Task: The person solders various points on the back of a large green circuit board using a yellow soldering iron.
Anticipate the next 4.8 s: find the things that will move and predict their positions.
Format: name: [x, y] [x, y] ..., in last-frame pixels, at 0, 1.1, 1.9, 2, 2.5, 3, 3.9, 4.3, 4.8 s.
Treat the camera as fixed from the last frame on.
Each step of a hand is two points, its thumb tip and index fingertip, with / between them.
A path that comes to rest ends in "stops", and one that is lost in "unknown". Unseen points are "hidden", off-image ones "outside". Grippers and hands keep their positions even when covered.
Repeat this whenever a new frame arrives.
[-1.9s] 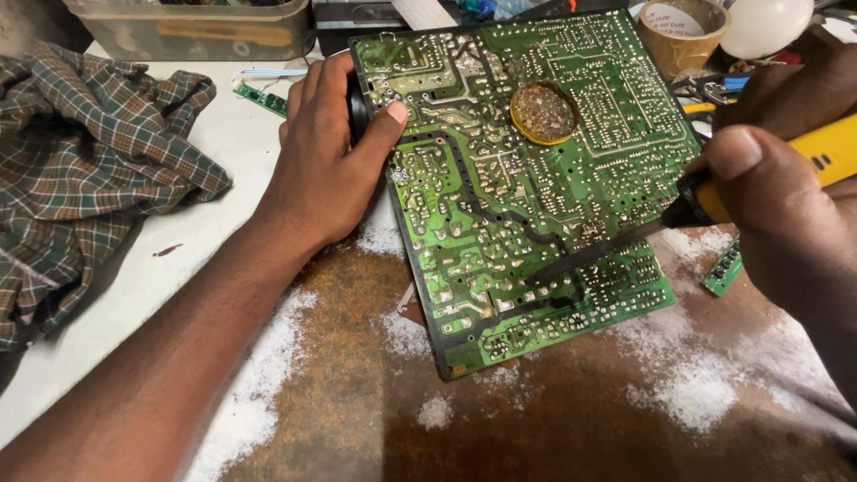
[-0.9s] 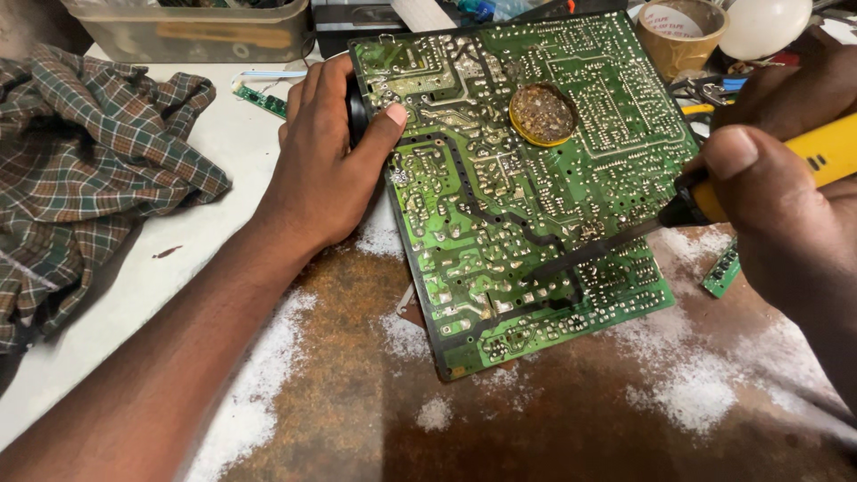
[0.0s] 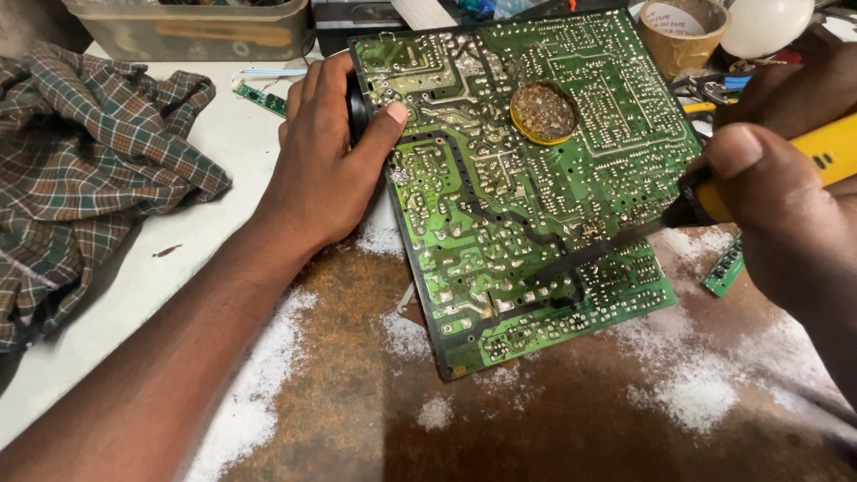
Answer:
yellow soldering iron: [811, 161] [806, 184] [789, 171] [788, 168] [787, 157] [703, 121] [707, 113] [692, 118] [824, 65]
right hand: [742, 160]/[748, 153] [730, 171]/[727, 190] [711, 147]/[724, 174] [710, 145]/[726, 166] [710, 137]/[728, 163] [643, 122]/[670, 168] [641, 117]/[662, 157] [635, 127]/[652, 162] [756, 49]/[760, 111]

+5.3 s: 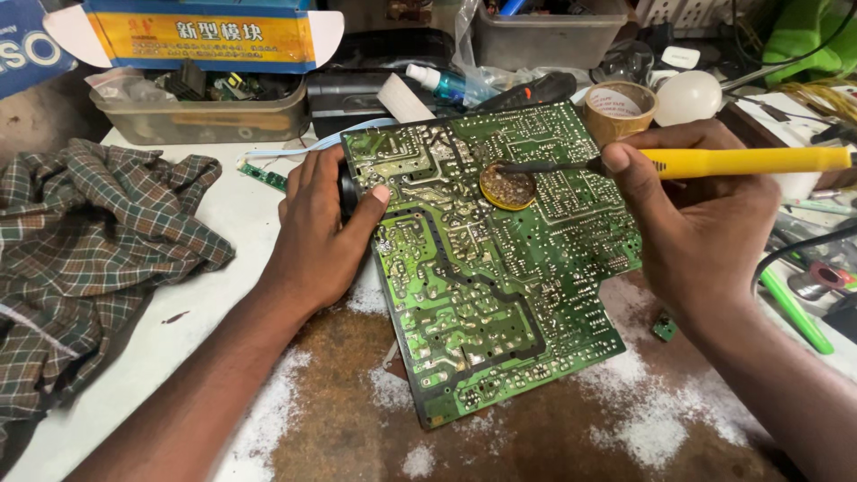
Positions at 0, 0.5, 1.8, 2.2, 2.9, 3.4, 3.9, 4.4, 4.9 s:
yellow soldering iron: [664, 163] [651, 172] [746, 195] [726, 207] [718, 196] [613, 133] [664, 150] [694, 146] [666, 169]
right hand: [615, 149]/[635, 153] [602, 167]/[620, 159] [695, 167]/[706, 214] [679, 169]/[689, 213] [662, 160]/[678, 201] [562, 128]/[598, 174] [609, 133]/[636, 184] [638, 114]/[656, 166] [608, 145]/[637, 192]

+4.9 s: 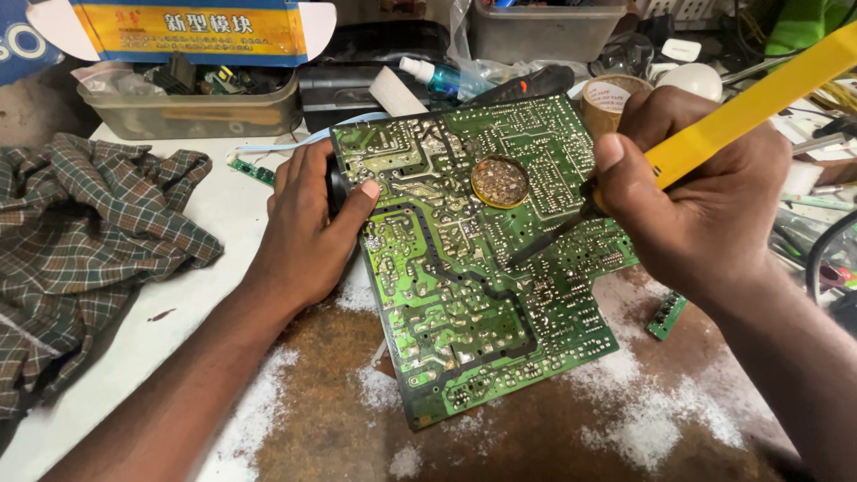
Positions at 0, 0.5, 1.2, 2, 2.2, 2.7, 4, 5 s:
yellow soldering iron: [664, 163] [660, 148] [668, 123] [677, 143] [673, 145] [659, 150] [669, 153] [669, 159]
right hand: [604, 137]/[634, 187] [598, 125]/[633, 182] [607, 110]/[630, 157] [613, 121]/[643, 172] [607, 122]/[641, 171] [596, 126]/[631, 179] [604, 129]/[639, 177] [598, 134]/[636, 186]

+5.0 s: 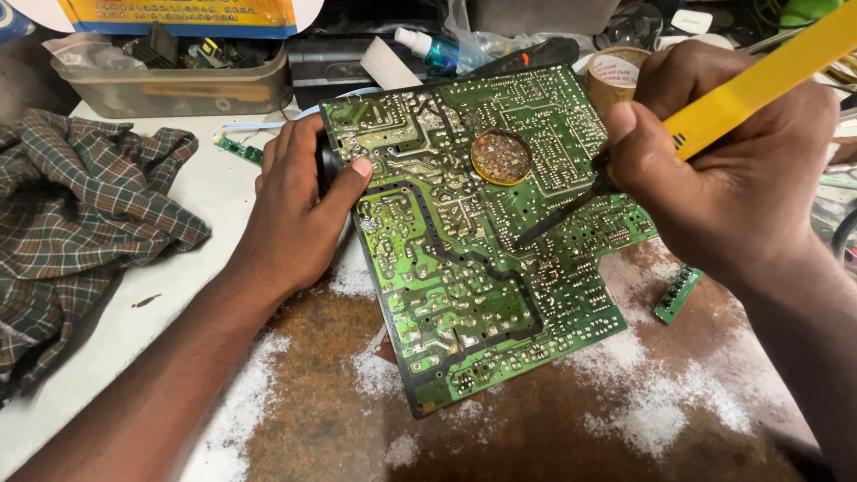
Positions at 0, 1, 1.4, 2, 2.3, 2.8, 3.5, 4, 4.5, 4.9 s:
yellow soldering iron: [688, 131] [682, 127] [719, 115] [689, 138] [688, 140] [688, 134] [675, 153] [682, 129] [698, 122] [705, 131]
right hand: [611, 104]/[650, 162] [612, 105]/[651, 162] [646, 86]/[664, 141] [612, 107]/[638, 157] [612, 114]/[641, 162] [619, 106]/[651, 167] [605, 125]/[649, 182] [607, 108]/[648, 165] [623, 96]/[656, 153] [638, 97]/[668, 148]

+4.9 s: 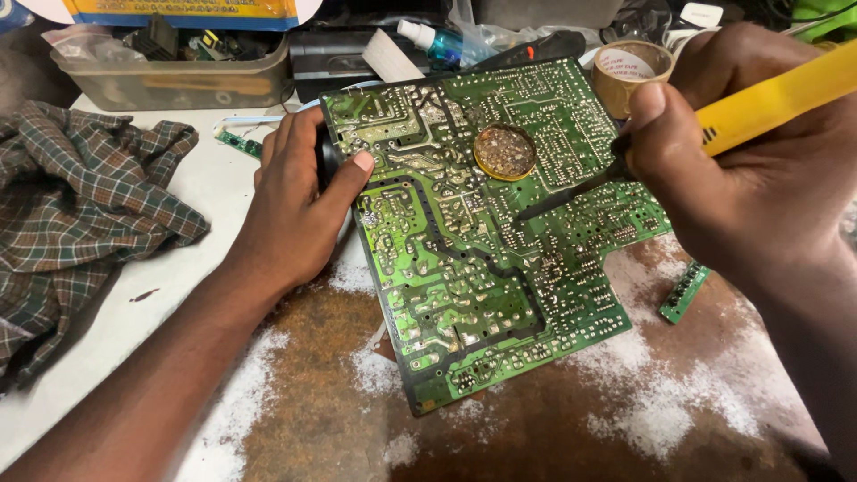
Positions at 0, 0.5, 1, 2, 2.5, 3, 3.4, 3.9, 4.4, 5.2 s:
yellow soldering iron: [716, 127] [698, 137] [696, 131] [630, 137] [679, 125] [689, 123] [685, 121] [737, 100] [713, 127] [699, 145]
right hand: [647, 91]/[677, 145] [628, 111]/[660, 151] [626, 98]/[654, 143] [560, 116]/[619, 170] [596, 128]/[638, 154] [606, 124]/[642, 151] [602, 124]/[638, 149] [651, 81]/[671, 132] [630, 101]/[667, 150] [614, 123]/[650, 166]

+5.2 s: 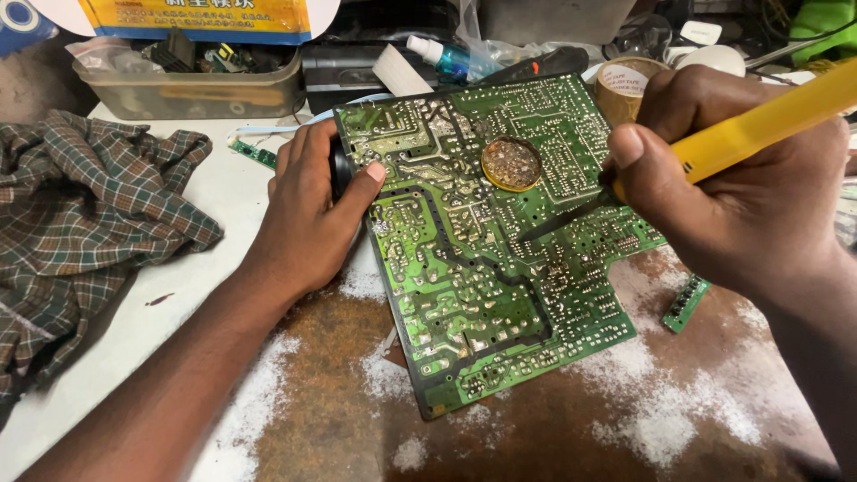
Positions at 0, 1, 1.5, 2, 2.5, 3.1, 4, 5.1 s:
yellow soldering iron: [696, 158] [694, 157] [693, 152] [698, 141] [714, 143] [694, 156] [697, 152] [660, 159]
right hand: [616, 136]/[651, 177] [617, 134]/[657, 176] [621, 121]/[658, 175] [620, 117]/[659, 169] [634, 115]/[669, 161] [616, 127]/[652, 174] [620, 125]/[657, 168] [593, 140]/[641, 194]

